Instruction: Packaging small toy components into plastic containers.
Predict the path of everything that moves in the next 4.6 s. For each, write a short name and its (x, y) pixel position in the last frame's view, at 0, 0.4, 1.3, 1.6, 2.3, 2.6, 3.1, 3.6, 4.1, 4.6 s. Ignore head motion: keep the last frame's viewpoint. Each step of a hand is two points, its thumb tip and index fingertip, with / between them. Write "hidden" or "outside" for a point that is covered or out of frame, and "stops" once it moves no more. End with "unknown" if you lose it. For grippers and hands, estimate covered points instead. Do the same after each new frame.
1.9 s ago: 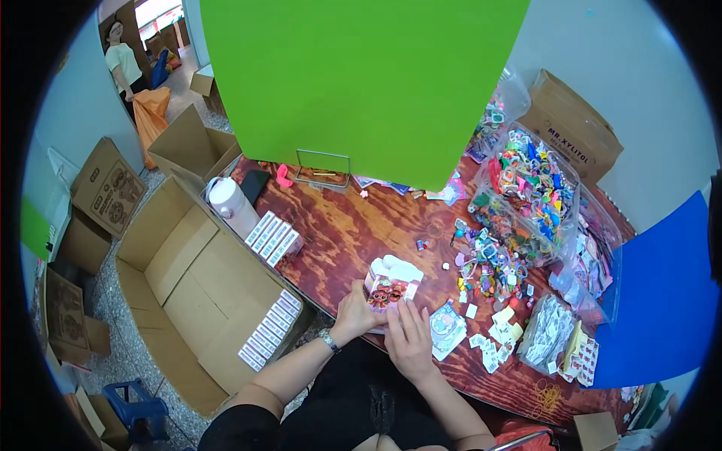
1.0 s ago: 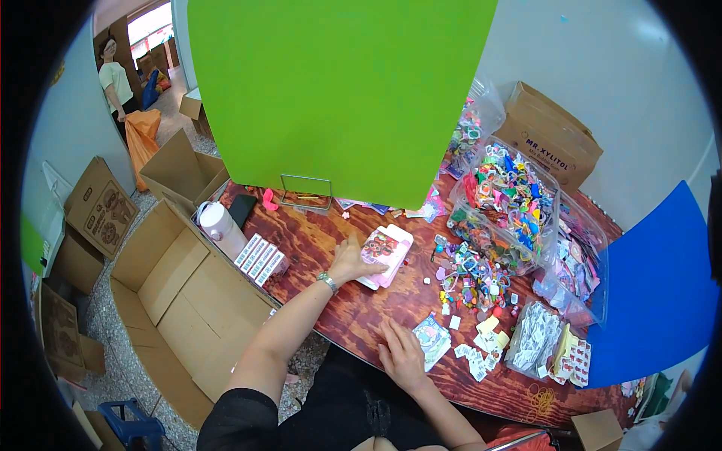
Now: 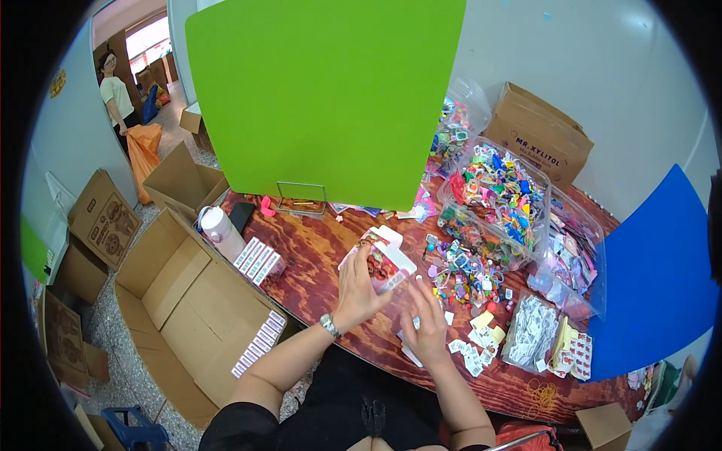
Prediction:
pink printed carton: (378, 264) (380, 297) (384, 318) (388, 318) (382, 318) (382, 318) (375, 320) (365, 324) (365, 328) (386, 316)
left hand: (391, 288)/(365, 245) (387, 316)/(365, 277) (380, 330)/(377, 297) (388, 333)/(384, 301) (384, 330)/(380, 302) (385, 331)/(381, 307) (384, 331)/(369, 290) (382, 332)/(370, 296) (379, 336)/(373, 297) (388, 347)/(366, 301)
right hand: (403, 311)/(409, 288) (399, 308)/(405, 288) (397, 318)/(404, 307) (401, 310)/(406, 297) (385, 332)/(387, 313) (406, 314)/(406, 308) (393, 321)/(394, 311) (392, 325)/(394, 316) (398, 331)/(400, 311) (409, 320)/(413, 305)

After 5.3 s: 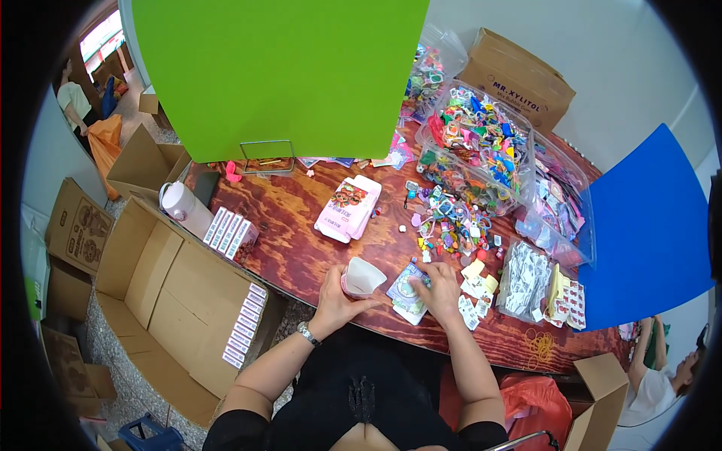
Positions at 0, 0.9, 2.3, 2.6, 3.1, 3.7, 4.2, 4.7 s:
pink printed carton: (360, 281) (367, 282) (376, 287) (376, 286) (375, 287) (378, 288) (385, 287) (376, 281)
blue picture card: (408, 286) (386, 276) (389, 277) (389, 276) (388, 276) (390, 278) (385, 274) (379, 270)
small yellow sticker: (473, 269) (473, 269) (471, 270) (471, 269) (467, 286) (461, 295) (411, 278) hidden
left hand: (376, 302)/(350, 269) (371, 295)/(356, 266) (378, 305)/(364, 269) (380, 305)/(363, 270) (377, 305)/(363, 271) (382, 306)/(366, 270) (391, 304)/(376, 272) (380, 298)/(364, 261)
right hand: (412, 282)/(420, 263) (385, 289)/(379, 277) (464, 275)/(475, 266) (465, 275)/(477, 265) (459, 291)/(468, 276) (452, 300)/(460, 293) (401, 288)/(406, 270) (435, 256)/(436, 249)

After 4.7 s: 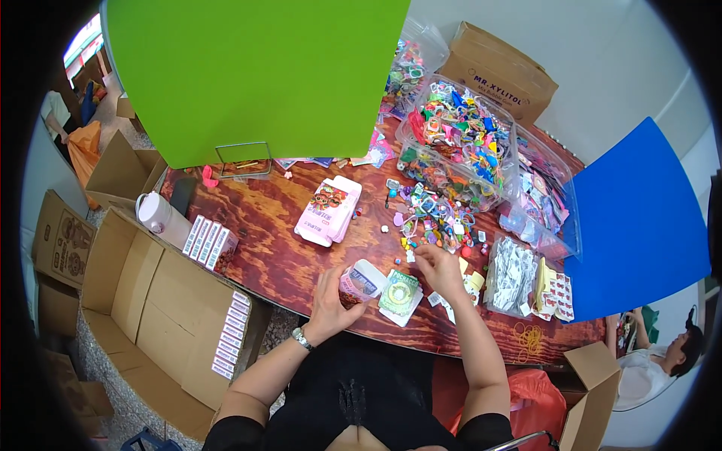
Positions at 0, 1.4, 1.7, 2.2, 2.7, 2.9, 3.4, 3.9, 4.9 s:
pink printed carton: (360, 284) (359, 278) (351, 271) (357, 269) (346, 266) (349, 263) (345, 266) (353, 277) (347, 284)
blue picture card: (363, 278) (362, 273) (354, 266) (357, 265) (346, 261) (350, 258) (346, 260) (354, 272) hidden
small pink toy trinket: hidden (410, 223) (404, 223) (367, 205) (375, 208) (381, 226) hidden hidden hidden
left hand: (364, 302)/(346, 265) (364, 296)/(344, 260) (362, 290)/(337, 254) (366, 291)/(338, 255) (360, 285)/(332, 255) (361, 282)/(334, 253) (364, 286)/(326, 246) (366, 297)/(340, 263) (360, 299)/(331, 254)
right hand: (418, 256)/(419, 249) (408, 231)/(410, 227) (413, 221)/(409, 215) (370, 207)/(373, 202) (377, 216)/(378, 209) (376, 236)/(375, 227) (368, 264)/(363, 246) (362, 292)/(364, 280) (365, 285)/(356, 273)

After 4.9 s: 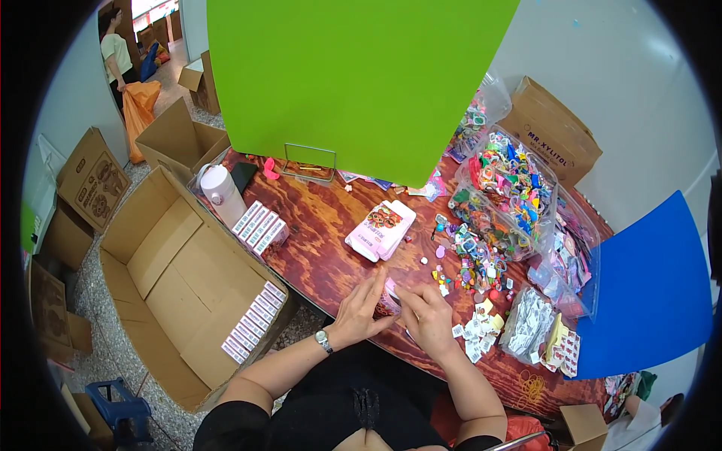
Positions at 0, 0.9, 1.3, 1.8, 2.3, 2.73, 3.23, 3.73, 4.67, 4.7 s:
left hand: (394, 315)/(382, 267) (392, 317)/(376, 265) (392, 320)/(376, 271) (392, 321)/(386, 274) (388, 317)/(387, 279) (389, 325)/(388, 282) (386, 327)/(385, 285) (385, 326)/(386, 285) stops
right hand: (405, 303)/(400, 289) (397, 312)/(398, 290) (393, 316)/(395, 291) (405, 315)/(402, 296) (403, 313)/(400, 293) (402, 315)/(397, 297) (400, 315)/(395, 299) stops

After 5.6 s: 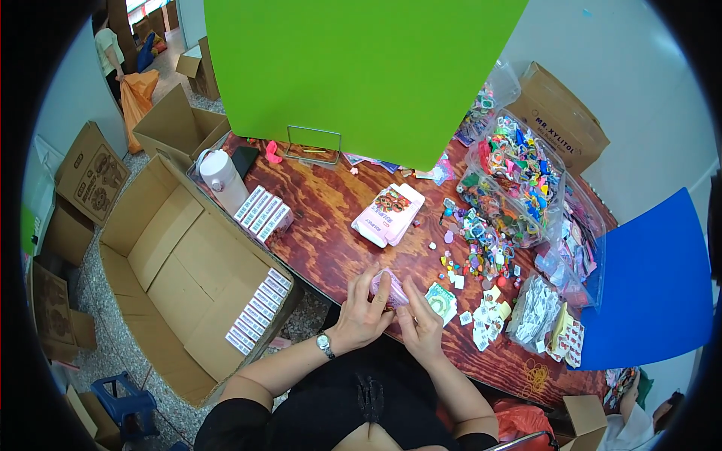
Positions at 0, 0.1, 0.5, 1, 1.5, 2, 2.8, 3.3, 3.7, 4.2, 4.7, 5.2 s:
pink printed carton: (389, 289) (388, 288) (383, 286) (282, 217) (287, 219) (287, 225) stops
pink printed carton: (385, 213) (385, 213) (385, 213) (383, 210) (381, 223) (369, 259) (388, 276) (398, 282) (390, 270) (396, 284) (389, 282) (385, 288)
left hand: (389, 310)/(386, 272) (389, 309)/(386, 272) (383, 306)/(374, 260) (289, 228)/(299, 201) (306, 229)/(302, 198) (380, 271)/(352, 232) (390, 289)/(375, 250) (394, 296)/(390, 254) (396, 288)/(380, 241) (398, 295)/(395, 265) (391, 295)/(395, 265) (386, 296)/(380, 254)
right hand: (403, 306)/(407, 281) (401, 304)/(403, 282) (397, 296)/(397, 277) (376, 246)/(387, 216) (387, 248)/(387, 238) (379, 305)/(370, 294) (409, 275)/(411, 262) (413, 276)/(416, 263) (399, 289)/(405, 270) (425, 282)/(422, 272) (411, 281)/(405, 269) (400, 289)/(401, 275)

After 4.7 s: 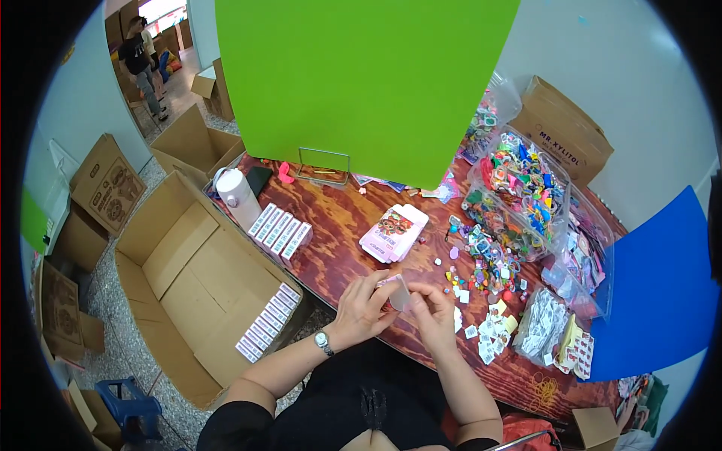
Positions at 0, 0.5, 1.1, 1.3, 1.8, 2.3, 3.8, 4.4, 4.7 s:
pink printed carton: (390, 295) (387, 300) (377, 303) (378, 303) (402, 300) (385, 302) (394, 305) stops
green picture card: (444, 320) (444, 320) (444, 320) (444, 320) (444, 320) (436, 320) (403, 302) stops
left hand: (395, 309)/(397, 279) (390, 310)/(382, 269) (392, 316)/(387, 272) (390, 312)/(387, 271) (399, 331)/(378, 276) (396, 320)/(382, 281) (396, 320)/(391, 290) stops
right hand: (414, 296)/(408, 283) (402, 303)/(403, 289) (398, 313)/(401, 293) (396, 310)/(402, 289) (424, 298)/(421, 284) (437, 324)/(449, 296) (410, 317)/(406, 298) (497, 295)/(504, 289) (498, 288)/(503, 289)

